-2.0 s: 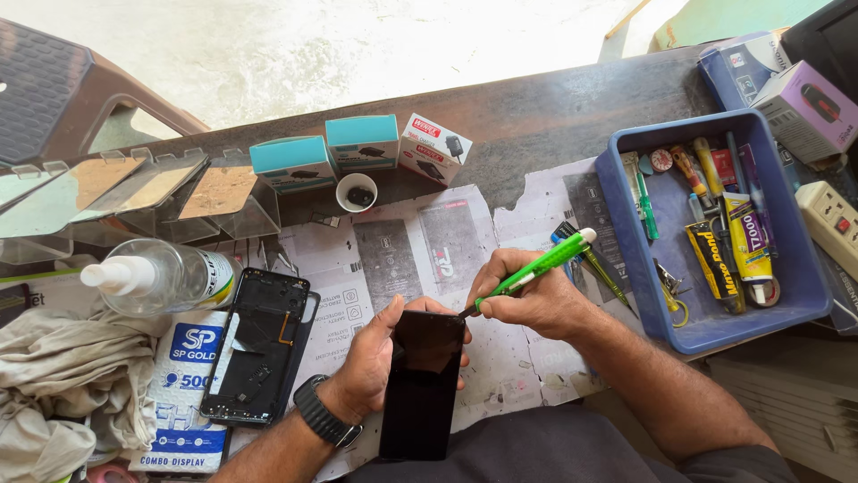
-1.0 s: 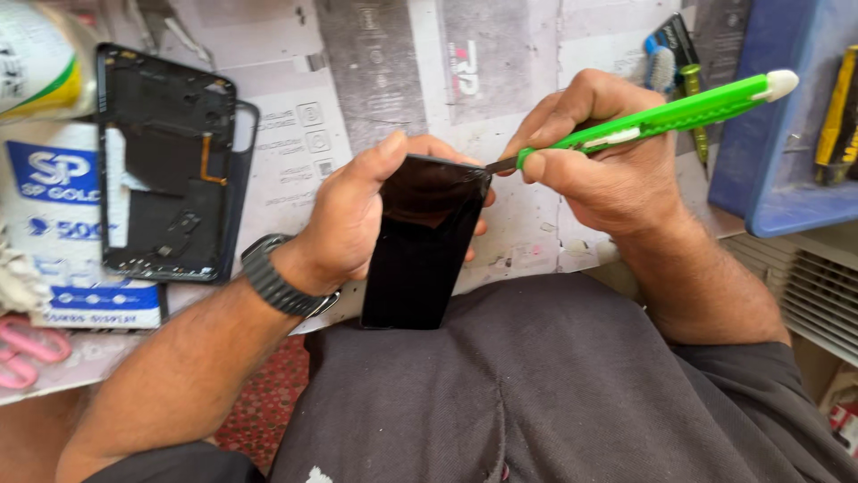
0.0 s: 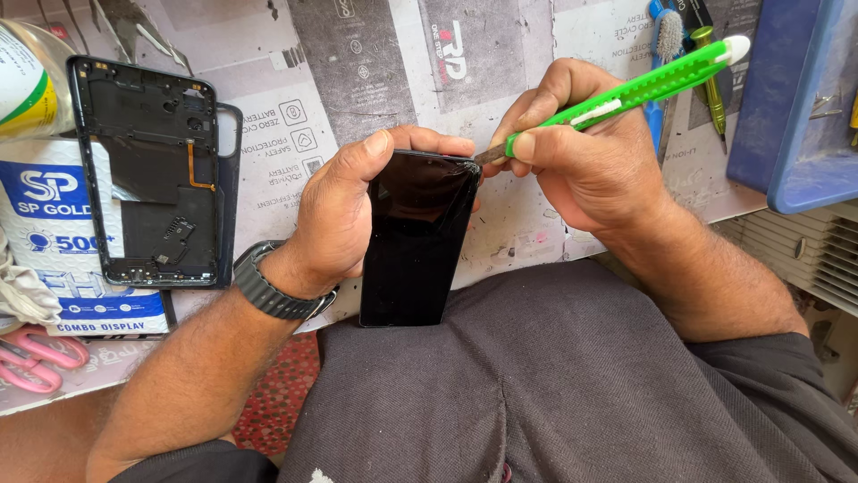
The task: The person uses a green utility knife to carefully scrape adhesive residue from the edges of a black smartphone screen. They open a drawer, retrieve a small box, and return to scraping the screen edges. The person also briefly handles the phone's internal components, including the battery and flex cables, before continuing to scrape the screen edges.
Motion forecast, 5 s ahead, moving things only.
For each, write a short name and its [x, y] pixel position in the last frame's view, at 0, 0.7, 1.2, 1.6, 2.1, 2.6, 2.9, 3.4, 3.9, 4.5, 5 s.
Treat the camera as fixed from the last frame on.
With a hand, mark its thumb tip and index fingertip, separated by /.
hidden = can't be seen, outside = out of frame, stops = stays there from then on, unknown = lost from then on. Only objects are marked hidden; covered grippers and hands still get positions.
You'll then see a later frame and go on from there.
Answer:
green utility knife: [619, 102] [639, 109] [632, 191] [634, 197] [608, 193] [596, 207] [615, 176] [630, 154] [629, 119] [631, 203] [638, 187]
right hand: [524, 139]/[539, 130] [524, 141]/[543, 134] [520, 164]/[547, 149] [511, 170]/[538, 158] [483, 165]/[506, 159] [470, 161]/[500, 160] [481, 156]/[507, 145] [488, 152]/[513, 137] [497, 146]/[521, 138] [503, 167]/[535, 155] [513, 167]/[539, 151]

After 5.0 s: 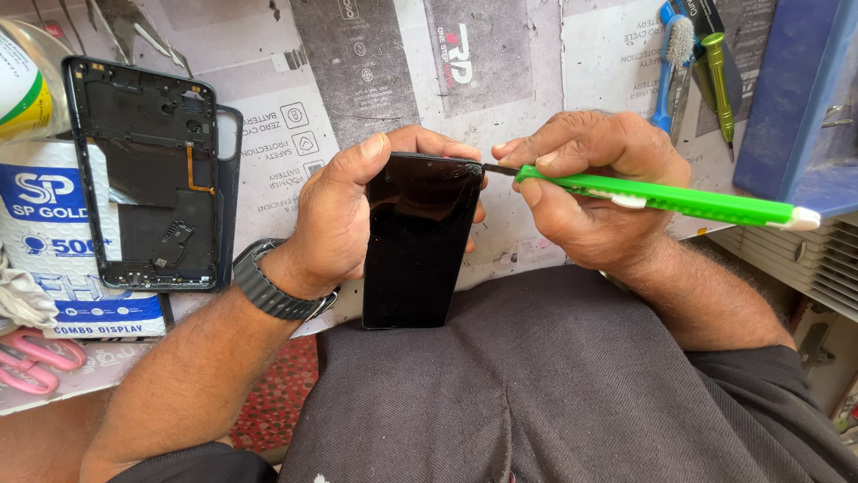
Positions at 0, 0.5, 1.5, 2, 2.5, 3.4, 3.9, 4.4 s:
black smartphone: [420, 241] [421, 241] [430, 203] [429, 205] [429, 205] [436, 204] stops
green utility knife: [654, 196] [610, 253] [606, 184] [604, 182] [592, 187] [580, 215] [577, 190] [571, 190]
left hand: [373, 132]/[471, 160] [369, 134]/[465, 152] [341, 135]/[440, 119] [347, 140]/[438, 115] [347, 146]/[437, 114] [370, 157]/[434, 138] [394, 139]/[402, 139] [395, 136]/[403, 130]
right hand: [524, 171]/[551, 155] [512, 188]/[546, 179] [507, 148]/[519, 128] [505, 142]/[522, 122] [498, 142]/[514, 120] [490, 151]/[512, 136] [481, 140]/[503, 126] [478, 140]/[496, 128]

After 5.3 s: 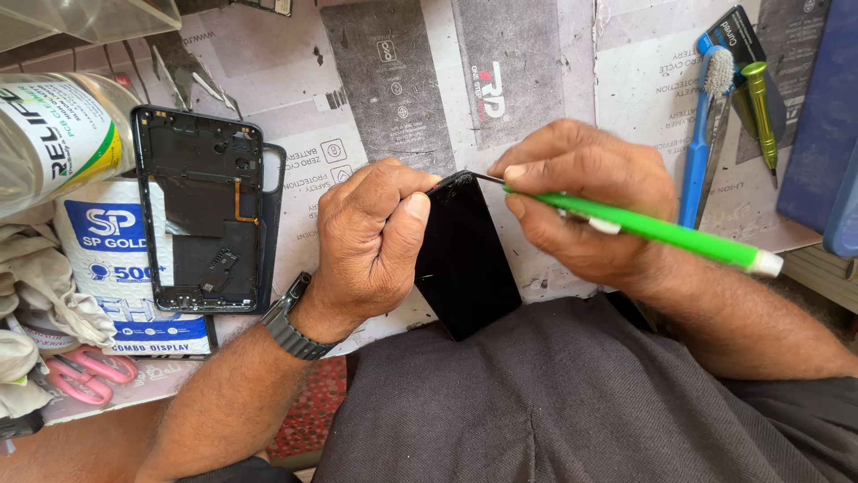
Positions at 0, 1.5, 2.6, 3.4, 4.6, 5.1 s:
black smartphone: [461, 256] [453, 284] [454, 285] [456, 282] [459, 275] [453, 270]
green utility knife: [630, 223] [615, 107] [593, 102] [662, 215] [651, 217] [609, 239]
left hand: [419, 195]/[433, 189] [415, 206]/[432, 207] [417, 208]/[434, 210] [417, 208]/[432, 209] [416, 200]/[430, 200] [427, 200]/[427, 196]
right hand: [505, 187]/[513, 171] [508, 181]/[505, 163] [514, 161]/[516, 159] [515, 202]/[526, 194] [524, 190]/[533, 180] [504, 195]/[519, 185]

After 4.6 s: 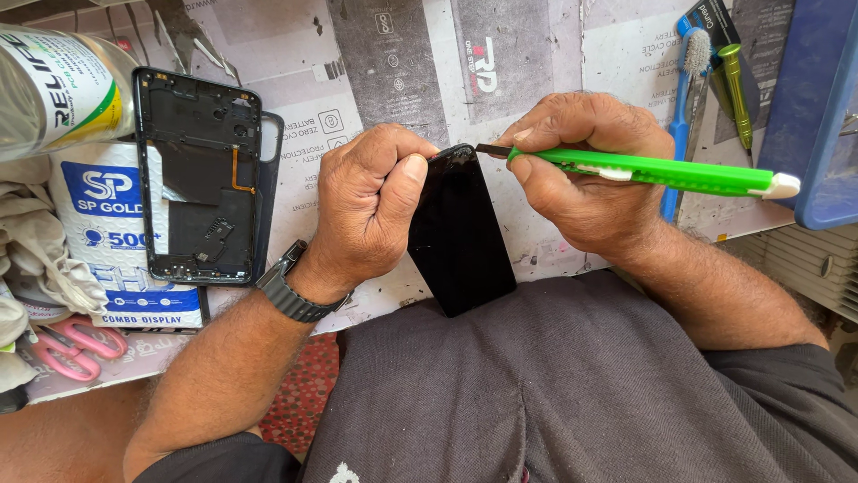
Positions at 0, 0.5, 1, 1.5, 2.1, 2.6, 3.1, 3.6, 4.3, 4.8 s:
green utility knife: [641, 169] [601, 194] [583, 209] [581, 214] [584, 217] [585, 218] [587, 220] [595, 228] [589, 214] [590, 210]
right hand: [521, 151]/[530, 136] [501, 157]/[517, 144] [494, 157]/[512, 148] [494, 160]/[511, 154] [500, 164]/[515, 157] [498, 167]/[518, 161] [506, 169]/[520, 160] [506, 179]/[522, 169] [500, 167]/[521, 155] [499, 164]/[518, 151]

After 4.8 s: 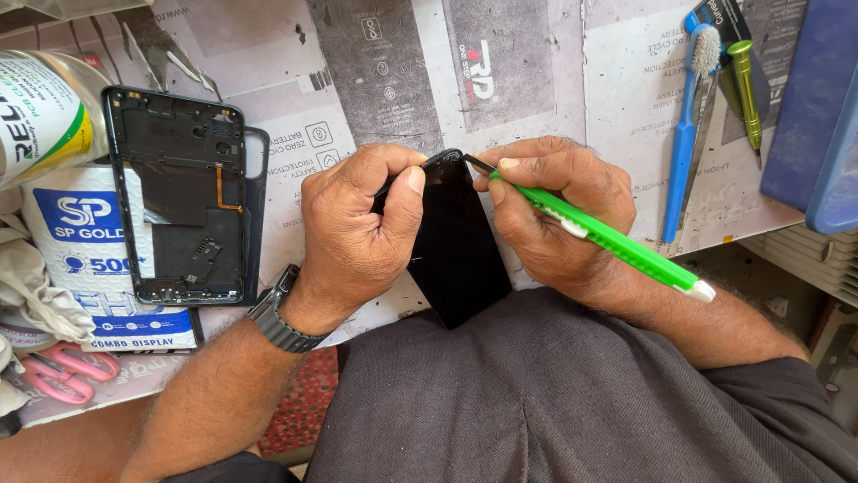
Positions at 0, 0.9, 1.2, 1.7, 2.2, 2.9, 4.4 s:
black smartphone: [450, 240] [444, 255] [443, 259] [443, 263] stops
green utility knife: [593, 228] [593, 230] [587, 243] [619, 159] [609, 232] [608, 132] [617, 156]
left hand: [417, 168]/[423, 164] [412, 177]/[422, 177] [412, 181]/[423, 181] stops
right hand: [496, 178]/[515, 166] [483, 185]/[500, 177] [483, 191]/[502, 184] [500, 176]/[509, 157] [492, 192]/[499, 191] [506, 161]/[510, 145] [504, 168]/[514, 154]

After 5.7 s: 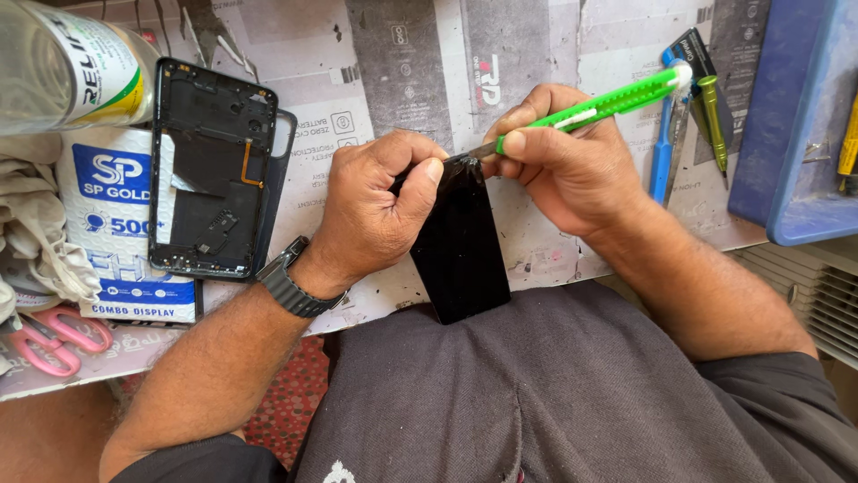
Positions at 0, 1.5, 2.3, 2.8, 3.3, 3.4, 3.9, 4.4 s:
green utility knife: [585, 114] [586, 94] [610, 111] [583, 75] [595, 79] [595, 79] [609, 112] [610, 126]
right hand: [511, 135]/[521, 129] [508, 149]/[515, 137] [497, 157]/[506, 143] [503, 134]/[506, 124] [499, 158]/[501, 138] [500, 161]/[497, 140] [496, 171]/[486, 151] [491, 174]/[479, 153]

